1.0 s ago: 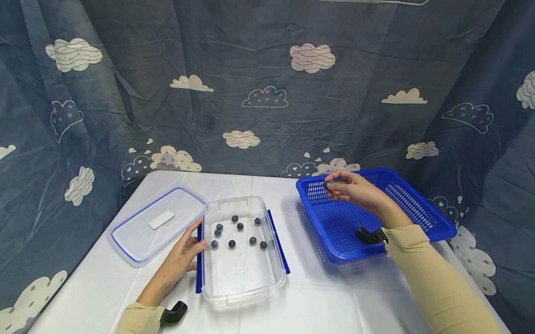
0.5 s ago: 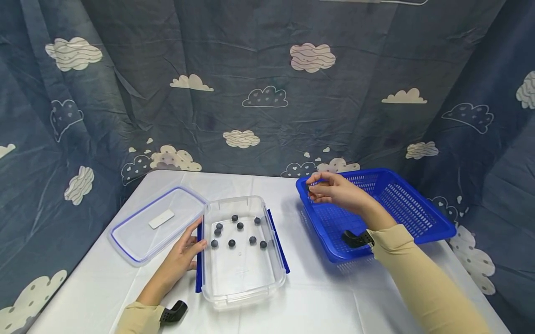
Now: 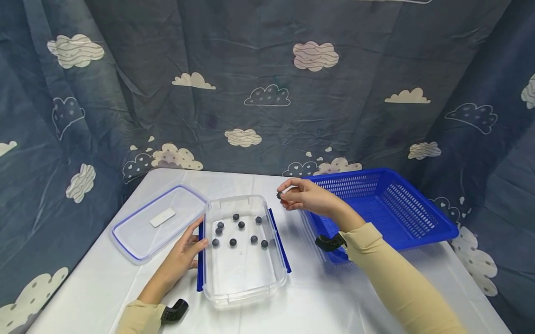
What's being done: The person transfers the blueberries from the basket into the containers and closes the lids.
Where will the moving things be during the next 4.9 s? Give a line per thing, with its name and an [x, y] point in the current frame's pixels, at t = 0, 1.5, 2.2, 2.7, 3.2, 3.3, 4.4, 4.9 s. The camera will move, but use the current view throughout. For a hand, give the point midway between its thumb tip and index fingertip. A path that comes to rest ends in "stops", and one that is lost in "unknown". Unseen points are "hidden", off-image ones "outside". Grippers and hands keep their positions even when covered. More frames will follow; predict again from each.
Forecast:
blueberry: [279, 195] [225, 234] stops
left hand: [215, 227] [215, 226] [173, 207] [143, 204] [139, 212] [139, 213] [129, 220] unknown
right hand: [287, 194] [234, 217] [201, 229] [162, 244] unknown

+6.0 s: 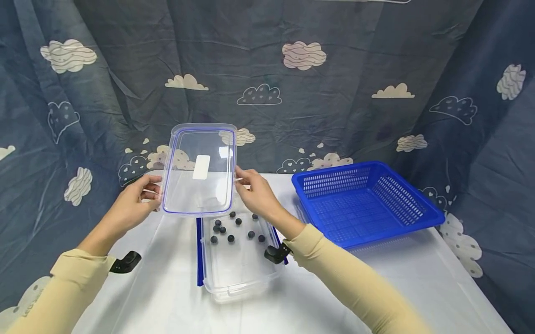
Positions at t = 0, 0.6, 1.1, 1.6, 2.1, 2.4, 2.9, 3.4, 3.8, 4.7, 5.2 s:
clear plastic lid with blue seal: [201, 169] [239, 164] [255, 167] [260, 178] [252, 170] [249, 172] [242, 183] [240, 202] [238, 223] [239, 233] [240, 236]
left hand: [171, 190] [203, 192] [211, 194] [217, 194] [215, 189] [214, 188] [212, 190] [214, 204] [213, 220] [214, 230] [214, 232]
right hand: [244, 175] [290, 177] [307, 179] [310, 171] [305, 169] [300, 168] [293, 171] [281, 185] [274, 204] [273, 214] [274, 217]

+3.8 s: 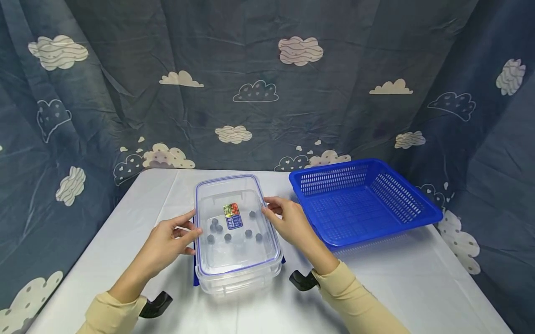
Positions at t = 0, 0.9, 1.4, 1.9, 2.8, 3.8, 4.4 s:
clear plastic lid with blue seal: [234, 223] [235, 233] [236, 235] [237, 235] stops
left hand: [209, 219] [210, 230] [210, 232] [211, 232] [212, 224] [216, 230] unknown
right hand: [271, 203] [270, 213] [271, 215] [271, 217] [284, 224] [281, 230] unknown

